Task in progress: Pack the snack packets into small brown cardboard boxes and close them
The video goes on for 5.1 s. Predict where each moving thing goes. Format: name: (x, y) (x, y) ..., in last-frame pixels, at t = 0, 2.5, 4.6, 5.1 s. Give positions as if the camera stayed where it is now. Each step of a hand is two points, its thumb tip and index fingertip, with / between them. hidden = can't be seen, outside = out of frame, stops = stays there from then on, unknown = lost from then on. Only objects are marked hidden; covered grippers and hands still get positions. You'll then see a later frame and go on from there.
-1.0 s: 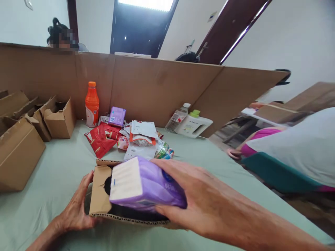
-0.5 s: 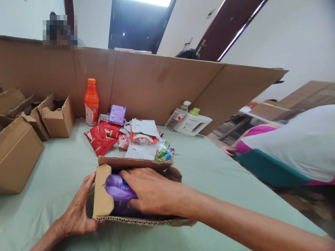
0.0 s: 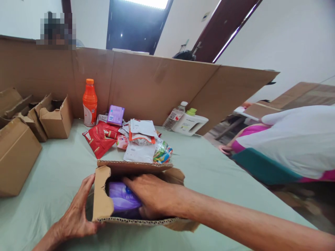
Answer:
purple and white tissue pack: (116, 114) (119, 119) (148, 194) (160, 197)
left hand: (101, 219)/(94, 176) (105, 217)/(92, 175) (103, 219)/(93, 176) (97, 226)/(86, 184)
right hand: (142, 211)/(124, 186) (121, 120)/(123, 105) (162, 196)/(149, 195) (190, 186)/(173, 184)

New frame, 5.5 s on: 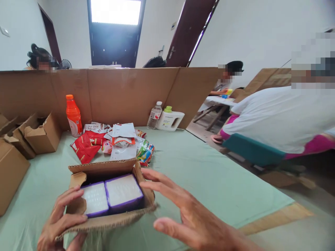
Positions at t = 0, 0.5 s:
left hand: (78, 223)/(86, 216) (71, 206)/(74, 194)
right hand: (151, 216)/(138, 185) (144, 234)/(126, 194)

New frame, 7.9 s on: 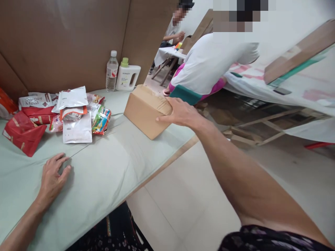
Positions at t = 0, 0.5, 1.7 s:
small brown cardboard box with tape: (150, 110) hidden (128, 106)
left hand: (68, 165)/(69, 159) (68, 167)/(70, 160) outside

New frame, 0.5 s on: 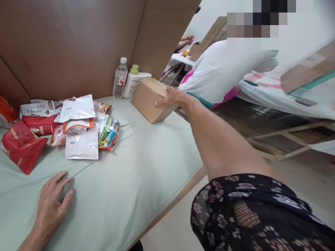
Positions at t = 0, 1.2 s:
left hand: (69, 189)/(71, 179) outside

